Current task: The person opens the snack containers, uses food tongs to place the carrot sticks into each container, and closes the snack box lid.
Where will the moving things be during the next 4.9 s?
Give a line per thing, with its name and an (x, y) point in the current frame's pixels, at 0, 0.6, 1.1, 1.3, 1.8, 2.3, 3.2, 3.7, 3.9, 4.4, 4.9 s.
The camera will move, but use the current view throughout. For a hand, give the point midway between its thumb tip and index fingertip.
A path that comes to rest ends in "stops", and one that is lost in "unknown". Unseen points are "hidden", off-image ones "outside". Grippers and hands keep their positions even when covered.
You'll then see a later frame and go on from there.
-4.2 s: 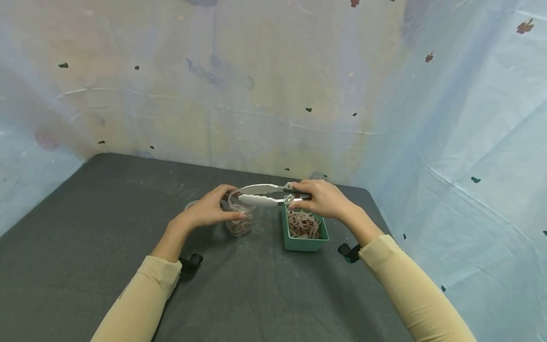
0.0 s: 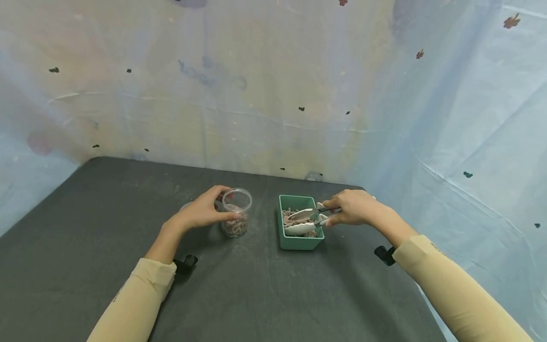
metal food tongs with white tips: (320, 215) (323, 217) (325, 218) (325, 219) (326, 217) (326, 213) (328, 209) (326, 206) (324, 206) (318, 203) (310, 200)
bunch of brownish snack sticks: (297, 222) (297, 221) (296, 221) (296, 220) (293, 214) (293, 209) (295, 202) (292, 198) (290, 196) (283, 193) (274, 189)
right hand: (321, 217) (325, 218) (327, 220) (328, 220) (330, 218) (331, 216) (333, 212) (331, 211) (329, 209) (323, 206) (316, 203)

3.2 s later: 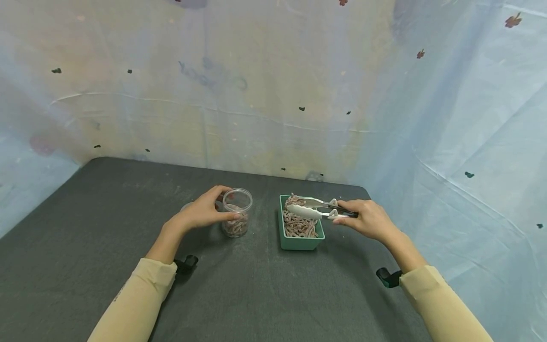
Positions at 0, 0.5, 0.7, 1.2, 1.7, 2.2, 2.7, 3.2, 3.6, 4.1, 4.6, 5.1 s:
metal food tongs with white tips: (328, 209) (326, 206) (325, 206) (318, 203) (311, 200) (301, 194) (288, 192) (277, 196) (274, 198) (273, 197) (274, 197) (283, 195)
bunch of brownish snack sticks: (296, 202) (293, 198) (290, 196) (283, 193) (275, 189) (263, 184) (250, 183) (239, 189) (236, 193) (235, 194) hidden hidden
right hand: (333, 212) (331, 211) (330, 209) (324, 206) (316, 203) (306, 199) (293, 196) (282, 198) (279, 200) (278, 199) (279, 199) (288, 197)

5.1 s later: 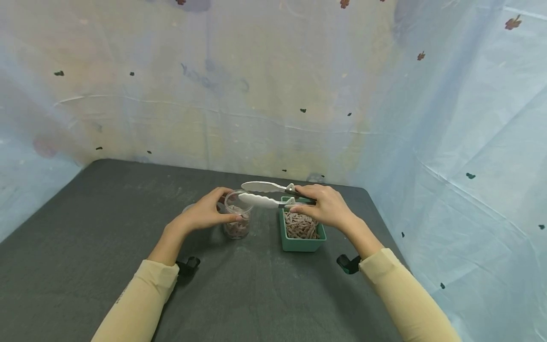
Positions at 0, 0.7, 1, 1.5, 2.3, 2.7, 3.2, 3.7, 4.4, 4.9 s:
metal food tongs with white tips: (285, 197) (320, 202) (330, 207) (332, 214) (326, 217) (323, 219) (321, 219) (322, 218) stops
right hand: (290, 199) (324, 205) (334, 210) (335, 215) (326, 218) stops

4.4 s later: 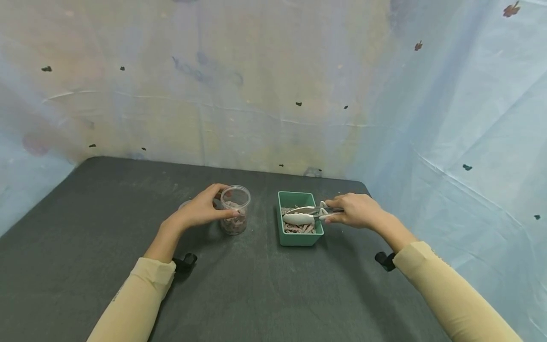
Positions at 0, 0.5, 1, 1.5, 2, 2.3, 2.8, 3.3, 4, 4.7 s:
metal food tongs with white tips: (321, 213) (322, 213) (323, 214) (324, 214) (324, 209) (325, 207) (326, 203) (327, 199) (322, 196) (313, 190)
bunch of brownish snack sticks: (297, 214) (297, 214) (298, 213) (298, 213) (298, 208) (298, 205) (298, 201) (297, 197) (292, 194) (282, 189)
right hand: (322, 213) (323, 215) (325, 215) (328, 215) (328, 211) (329, 210) (330, 206) (329, 203) (326, 200) (317, 193)

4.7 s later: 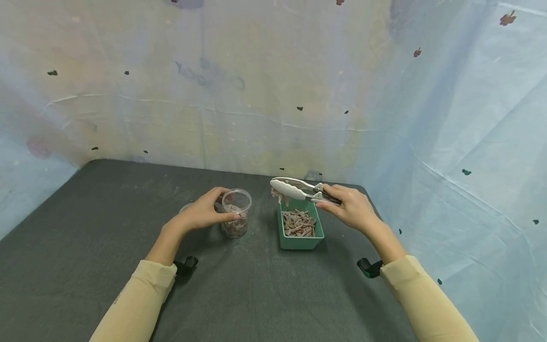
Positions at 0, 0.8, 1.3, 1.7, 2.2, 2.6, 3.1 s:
metal food tongs with white tips: (314, 193) (294, 186) (280, 183) (272, 186) (269, 194) stops
bunch of brownish snack sticks: (283, 192) (262, 187) (246, 184) (238, 187) (236, 196) (236, 197) (236, 205)
right hand: (318, 197) (298, 190) (283, 187) (275, 189) (271, 196) stops

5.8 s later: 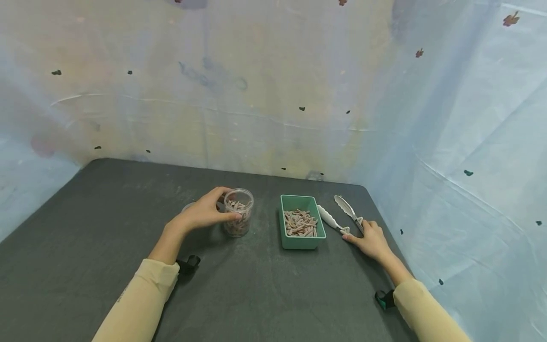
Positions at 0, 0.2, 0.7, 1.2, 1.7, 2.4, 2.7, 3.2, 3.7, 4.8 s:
clear round plastic lid: (188, 206) (188, 206) (188, 206) (188, 206) (197, 206) (199, 204) (206, 189) (232, 174) (243, 182) (245, 188)
left hand: (233, 204) (233, 204) (228, 200) (206, 193) (199, 208) (201, 216) (206, 200) (226, 189) (238, 199) (240, 203)
right hand: (351, 228) (351, 228) (348, 201) (291, 184) (246, 199) (237, 210) stops

